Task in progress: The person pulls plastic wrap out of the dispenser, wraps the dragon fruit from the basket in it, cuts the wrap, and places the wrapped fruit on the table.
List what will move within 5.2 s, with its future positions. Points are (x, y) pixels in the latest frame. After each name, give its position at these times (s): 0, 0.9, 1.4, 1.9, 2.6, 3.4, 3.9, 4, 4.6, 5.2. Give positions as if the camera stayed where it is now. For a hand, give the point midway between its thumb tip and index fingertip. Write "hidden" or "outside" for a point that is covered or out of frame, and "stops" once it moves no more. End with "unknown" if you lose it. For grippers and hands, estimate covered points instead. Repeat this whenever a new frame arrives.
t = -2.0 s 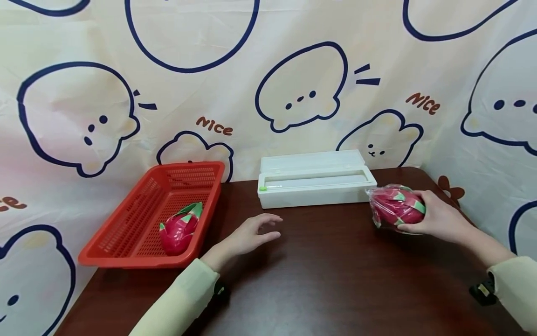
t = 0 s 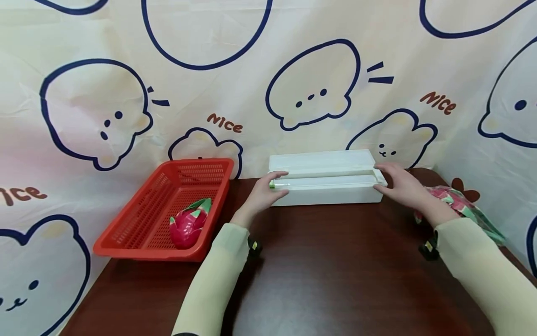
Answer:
clear plastic wrap sheet: hidden (324, 174) (323, 174) (324, 174) (325, 167) (327, 156) (329, 149) (329, 147) (331, 138) (332, 130)
left hand: (283, 183) (281, 179) (280, 179) (279, 174) (278, 162) (274, 140) (271, 123) (271, 120) (270, 101) (270, 78)
right hand: (369, 178) (359, 176) (357, 175) (359, 169) (362, 155) (371, 130) (378, 112) (379, 109) (387, 89) (399, 67)

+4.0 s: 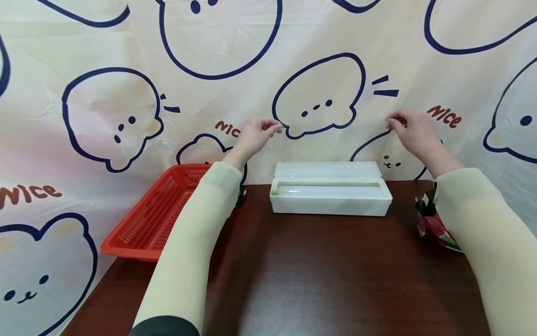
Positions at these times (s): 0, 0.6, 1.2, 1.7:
clear plastic wrap sheet: (333, 156) (334, 147) (336, 139) hidden
left hand: (277, 128) (276, 109) (277, 88) unknown
right hand: (383, 120) (391, 101) (402, 80) unknown

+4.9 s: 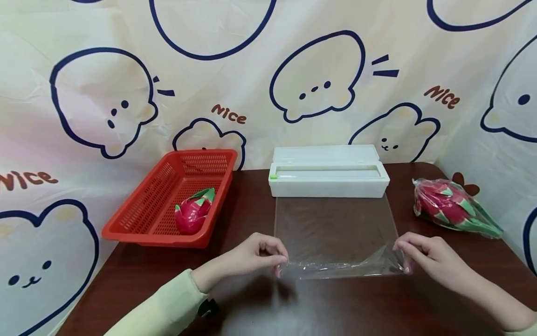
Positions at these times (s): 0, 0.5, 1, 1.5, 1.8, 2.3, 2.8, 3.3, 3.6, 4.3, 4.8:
clear plastic wrap sheet: (336, 236) (334, 239) (336, 251) stops
left hand: (281, 264) (279, 291) (277, 294) (259, 255) (235, 223) (209, 198) (194, 187) (189, 178) (190, 183) (194, 193) (192, 202)
right hand: (392, 249) (390, 284) (394, 273) (368, 233) (366, 231) (368, 240) stops

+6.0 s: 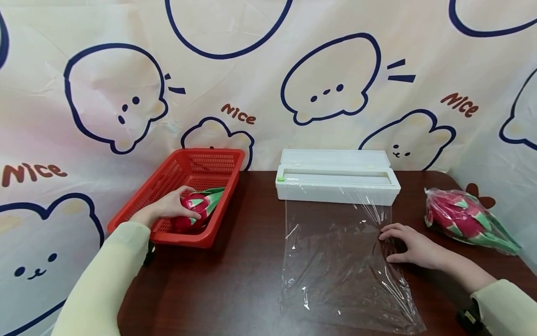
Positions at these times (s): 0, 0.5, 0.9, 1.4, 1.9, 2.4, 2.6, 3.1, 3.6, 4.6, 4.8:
pink dragon fruit with green leaves: (194, 209) (186, 192) (197, 176) (249, 173) (292, 192) (323, 205) (332, 211) (339, 228) (340, 232) stops
left hand: (192, 202) (180, 187) (189, 170) (241, 171) (284, 188) (312, 202) (322, 209) (331, 225) (330, 227) (317, 218) (309, 218)
right hand: (377, 250) (376, 250) (376, 249) (376, 250) (377, 251) (377, 249) (378, 250) (378, 249) (378, 250) (392, 251) (393, 262)

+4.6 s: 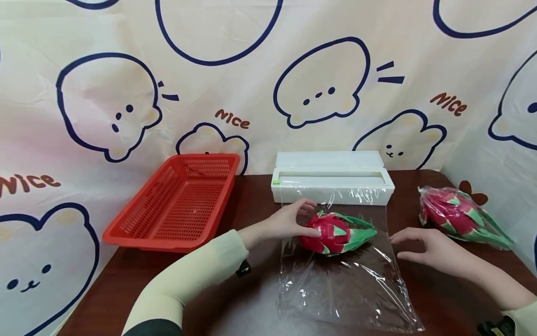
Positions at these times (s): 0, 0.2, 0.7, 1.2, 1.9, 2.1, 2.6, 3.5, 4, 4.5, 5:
clear plastic wrap sheet: (340, 259) (340, 259) (340, 259) (340, 259) (339, 260) (339, 259) (339, 255) (338, 230) (337, 223) (335, 215) (334, 216)
left hand: (313, 220) (304, 220) (287, 269) (285, 314) (279, 306) (278, 302) (275, 293) (277, 242) (283, 217) (291, 195) (309, 192)
right hand: (388, 250) (389, 261) (393, 294) unknown

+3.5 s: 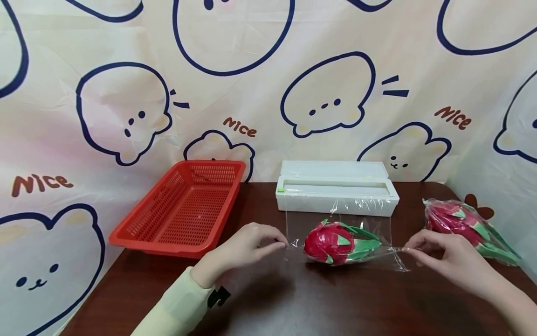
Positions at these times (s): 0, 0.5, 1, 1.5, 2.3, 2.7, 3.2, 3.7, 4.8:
pink dragon fruit with green leaves: (336, 244) (336, 244) (336, 244) (336, 244) (336, 244) (336, 244) (342, 234) stops
clear plastic wrap sheet: (342, 238) (341, 231) (339, 223) (339, 224) stops
left hand: (281, 248) (287, 223) (296, 202) (314, 199) (322, 210) (319, 207) (327, 223) (322, 216) (317, 219)
right hand: (401, 254) (386, 226) (373, 205) (349, 206) (337, 217) (342, 217) (341, 217) (335, 225) (346, 214)

